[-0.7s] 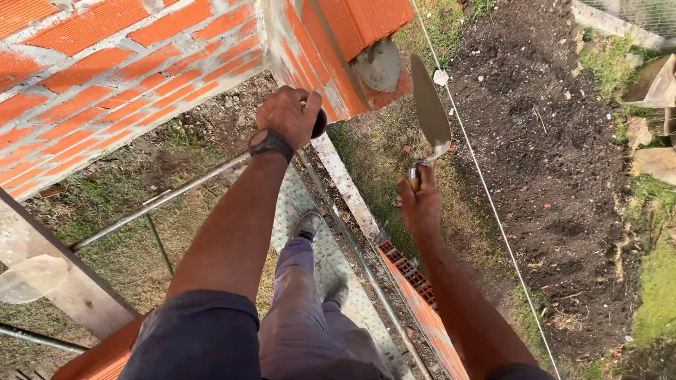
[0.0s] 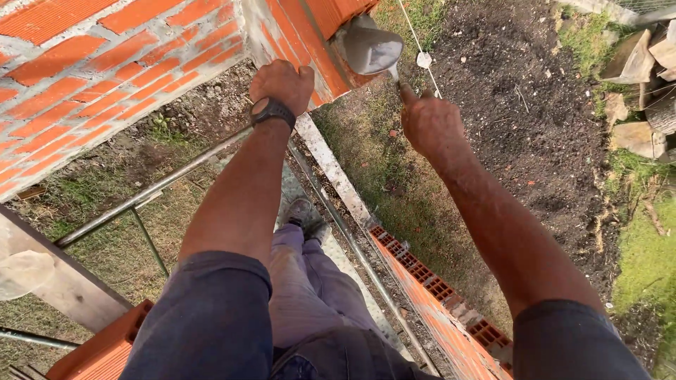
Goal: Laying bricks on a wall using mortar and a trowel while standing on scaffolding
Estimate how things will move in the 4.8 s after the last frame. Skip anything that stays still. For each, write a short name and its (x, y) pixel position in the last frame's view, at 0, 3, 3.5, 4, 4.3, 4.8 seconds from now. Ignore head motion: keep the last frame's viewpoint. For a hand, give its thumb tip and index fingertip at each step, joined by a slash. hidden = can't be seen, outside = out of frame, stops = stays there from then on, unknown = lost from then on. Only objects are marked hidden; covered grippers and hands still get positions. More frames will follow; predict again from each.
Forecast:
steel trowel with wooden handle: (378, 55) outside outside outside outside outside
grey mortar bucket: hidden (384, 374) (384, 374) (384, 374) (384, 374) outside
left hand: (305, 63)/(289, 77) (376, 225)/(372, 210) (396, 367)/(395, 352) (370, 372)/(378, 371) (360, 360)/(372, 367) outside
right hand: (407, 108)/(404, 86) outside outside outside outside outside

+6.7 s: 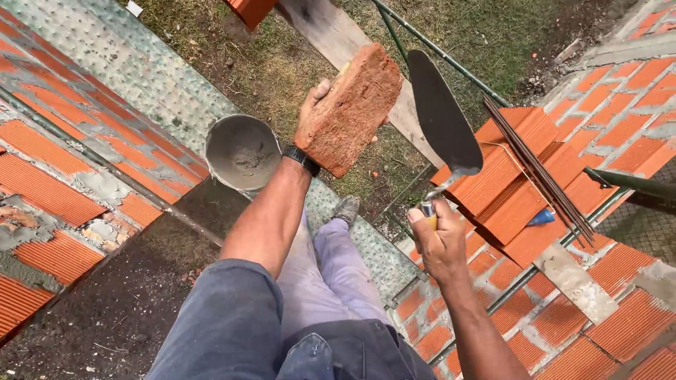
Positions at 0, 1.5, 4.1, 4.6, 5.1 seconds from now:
steel trowel with wooden handle: (446, 132) (430, 167) (530, 264) (453, 337) (448, 305)
grey mortar bucket: (243, 152) (243, 152) (281, 176) (416, 229) (397, 252)
solid reddish-brown brick piece: (348, 111) (363, 169) (508, 202) stops
solid reddish-brown half brick: hidden (388, 119) (363, 66) stops
left hand: (328, 86)/(365, 80) (353, 138)/(363, 131) (303, 172)/(295, 185) (426, 265)/(399, 272) (357, 318)/(349, 301)
right hand: (411, 212)/(412, 224) (377, 199)/(388, 204) (514, 305)/(497, 307) (440, 366)/(428, 359) (436, 344)/(428, 336)

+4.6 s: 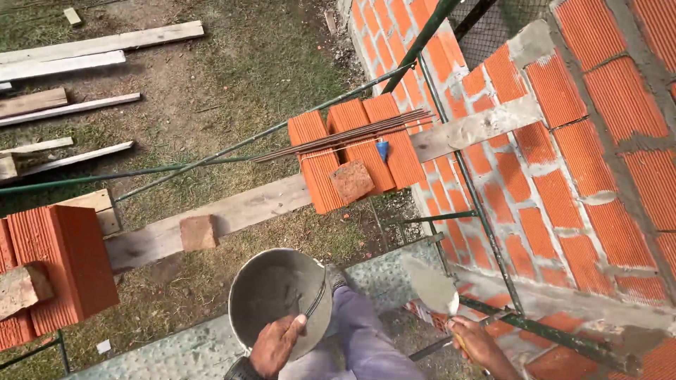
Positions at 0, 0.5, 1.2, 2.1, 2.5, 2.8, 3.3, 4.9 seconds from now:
steel trowel with wooden handle: (435, 292) (391, 289) (362, 313) (469, 363) outside outside outside outside
grey mortar bucket: (280, 303) (343, 294) (355, 291) (384, 299) (397, 311) (395, 307) (404, 316) (430, 312)
left hand: (301, 319)/(303, 340) (364, 376)/(348, 371) (349, 369)/(340, 371) (383, 370)/(367, 362) (410, 375)/(390, 371) (416, 371)/(399, 372) (432, 377)/(415, 378) (473, 356)/(453, 355)
right hand: (449, 325)/(444, 328) (410, 326)/(410, 323) (382, 342)/(380, 352) outside outside outside outside outside

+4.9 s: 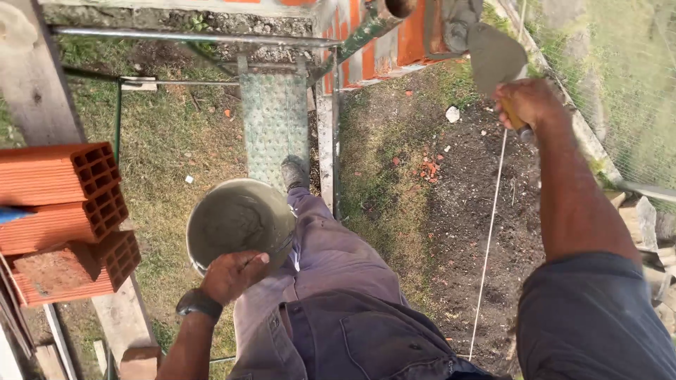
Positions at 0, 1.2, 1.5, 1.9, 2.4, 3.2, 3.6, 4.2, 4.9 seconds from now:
steel trowel with wooden handle: (499, 69) (342, 190) (283, 190) (241, 196) (215, 222) (220, 170) (275, 133) (249, 142) (157, 158)
grey mortar bucket: (241, 229) (269, 107) stops
solid reddish-brown brick piece: (57, 268) (57, 268) (57, 268) (56, 264) (39, 284) (292, 198) (344, 173) (411, 126) (476, 20)
left hand: (265, 258)/(267, 262) (252, 225)/(257, 218) (151, 317)/(143, 327) (94, 267)/(12, 284) outside/(45, 257) (309, 238)/(273, 171) (351, 205)/(316, 161) (299, 161)/(277, 158) (213, 168)/(192, 176)
right hand: (500, 90)/(494, 99) (365, 213)/(361, 216) (311, 220)/(314, 217) (279, 232)/(279, 223) (245, 259)/(252, 242) (279, 257)/(308, 182) (335, 216)/(363, 159) (399, 147)/(425, 129) (453, 38)/(503, 34)

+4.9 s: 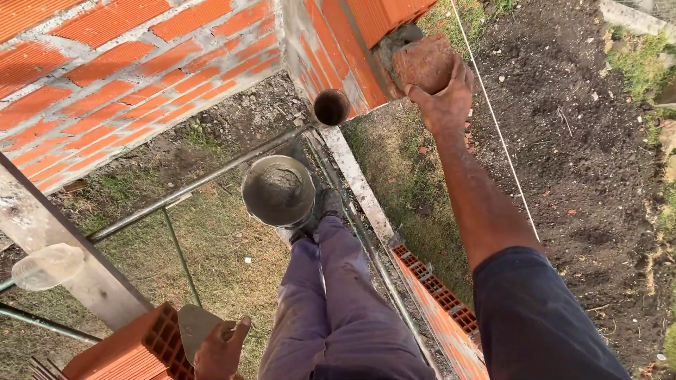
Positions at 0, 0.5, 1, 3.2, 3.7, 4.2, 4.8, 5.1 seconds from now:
steel trowel with wooden handle: (201, 331) (223, 297) (272, 167) (344, 235) (330, 226) (336, 239) (358, 312) (361, 302)
grey mortar bucket: (278, 191) (278, 191) (278, 191) (278, 191) (283, 199) (310, 203) (356, 251) (364, 246)
left hand: (248, 317)/(237, 324) (262, 302)/(254, 301) (335, 265)/(326, 225) unknown
right hand: (410, 85)/(461, 56) (396, 79)/(449, 47) (412, 146)/(416, 132) (335, 274)/(328, 266) (301, 231)/(306, 233) (311, 233)/(305, 239) (352, 291)/(347, 288) (358, 284)/(355, 281)

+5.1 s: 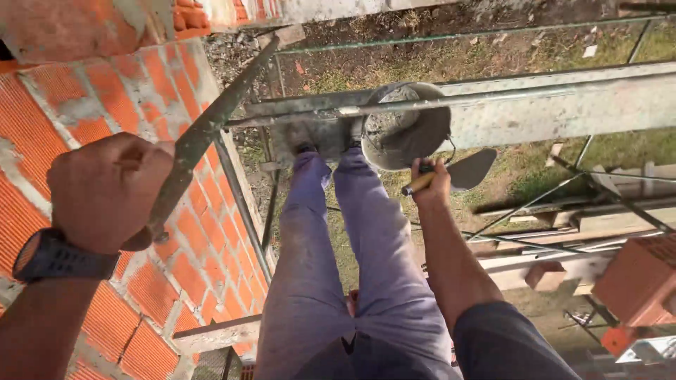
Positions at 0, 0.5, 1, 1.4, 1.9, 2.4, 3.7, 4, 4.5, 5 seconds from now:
steel trowel with wooden handle: (463, 171) (470, 181) (442, 189) (324, 152) (229, 155) (33, 148) outside outside (105, 86) (180, 154)
grey mortar bucket: (406, 126) (417, 136) (405, 142) stops
solid reddish-brown brick piece: (79, 26) (79, 26) (79, 26) (79, 26) (79, 26) outside outside outside outside outside
left hand: (168, 149)/(158, 160) (176, 147)/(166, 163) (147, 145)/(135, 160) (138, 142)/(142, 145) outside (64, 76)/outside (58, 40)/outside (57, 44)/outside (50, 47)/outside outside/(57, 25)
right hand: (442, 158)/(435, 163) (432, 177)/(425, 186) (446, 227)/(449, 224) (369, 218)/(375, 223) (291, 227)/(295, 236) (143, 246)/(177, 266) (121, 168)/(155, 200) (103, 171)/(156, 207) (194, 150)/(204, 176) (235, 234)/(267, 259)

